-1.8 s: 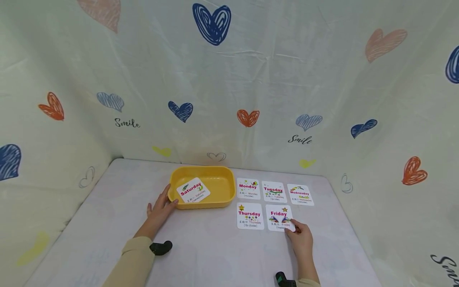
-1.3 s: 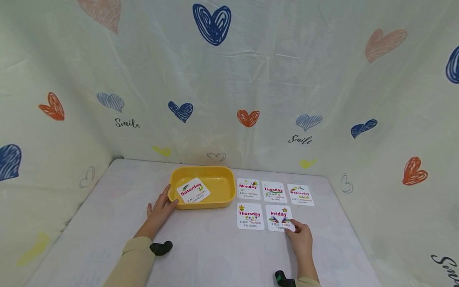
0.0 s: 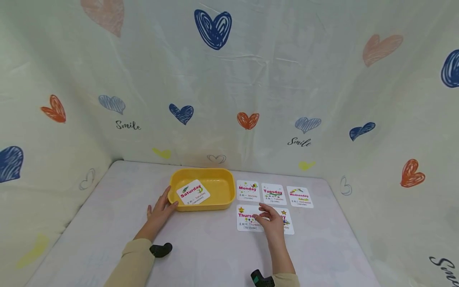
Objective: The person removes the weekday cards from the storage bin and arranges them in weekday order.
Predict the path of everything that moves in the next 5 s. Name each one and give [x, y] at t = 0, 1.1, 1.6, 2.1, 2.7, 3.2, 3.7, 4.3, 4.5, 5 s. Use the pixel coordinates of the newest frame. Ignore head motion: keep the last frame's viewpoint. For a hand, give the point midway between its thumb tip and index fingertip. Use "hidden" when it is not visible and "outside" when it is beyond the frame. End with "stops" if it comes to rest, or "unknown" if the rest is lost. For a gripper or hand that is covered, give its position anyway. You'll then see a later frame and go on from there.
right hand: [256, 212] [208, 192] [201, 189] [198, 192] [195, 194] [195, 194] [198, 193] [200, 191] [201, 190] [203, 186]

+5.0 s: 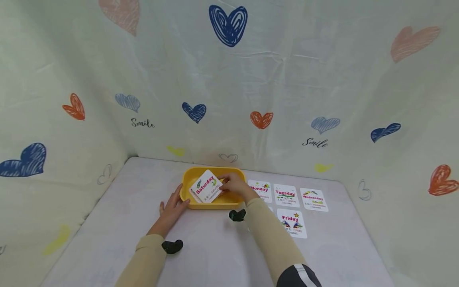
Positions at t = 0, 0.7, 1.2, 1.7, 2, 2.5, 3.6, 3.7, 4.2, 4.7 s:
Saturday card: [207, 186] [222, 184] [236, 189] [255, 194] [267, 200] [289, 204] [320, 212] [322, 214] [325, 220] [325, 225]
right hand: [214, 185] [230, 183] [246, 185] [266, 192] [279, 198] [303, 206] [335, 221] [337, 222] [340, 229] [340, 234]

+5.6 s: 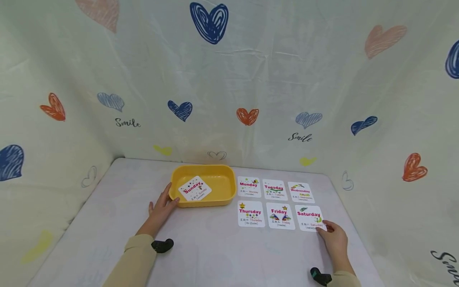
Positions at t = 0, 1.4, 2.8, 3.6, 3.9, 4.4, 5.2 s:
right hand: [322, 229] [322, 229] [258, 208] [219, 193] [212, 190] [206, 189] [201, 191]

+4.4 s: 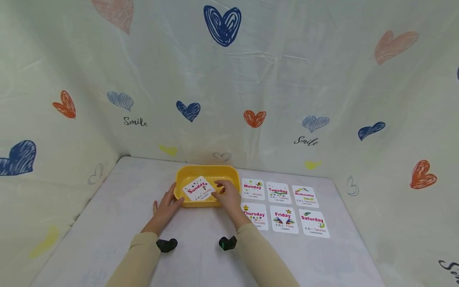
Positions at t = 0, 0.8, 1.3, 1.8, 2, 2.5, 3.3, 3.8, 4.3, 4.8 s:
Sunday card: [199, 189] [198, 189] [198, 188] [198, 188] [198, 188] [196, 189] [197, 181] [199, 175] [206, 173] [220, 172]
right hand: [211, 190] [206, 191] [205, 188] [204, 190] [205, 191] [207, 190] [208, 187] [212, 181] [220, 179] [232, 181]

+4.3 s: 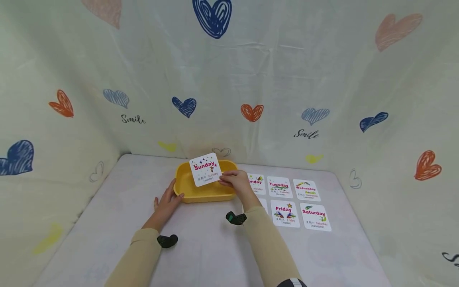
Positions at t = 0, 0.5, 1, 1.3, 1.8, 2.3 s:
Sunday card: [205, 169] [218, 168] [233, 180] [246, 192] [255, 214] [259, 235]
left hand: [176, 187] [176, 188] [173, 192] [172, 196] [169, 215] [164, 231]
right hand: [219, 175] [231, 176] [248, 189] [260, 204] [269, 228] [274, 249]

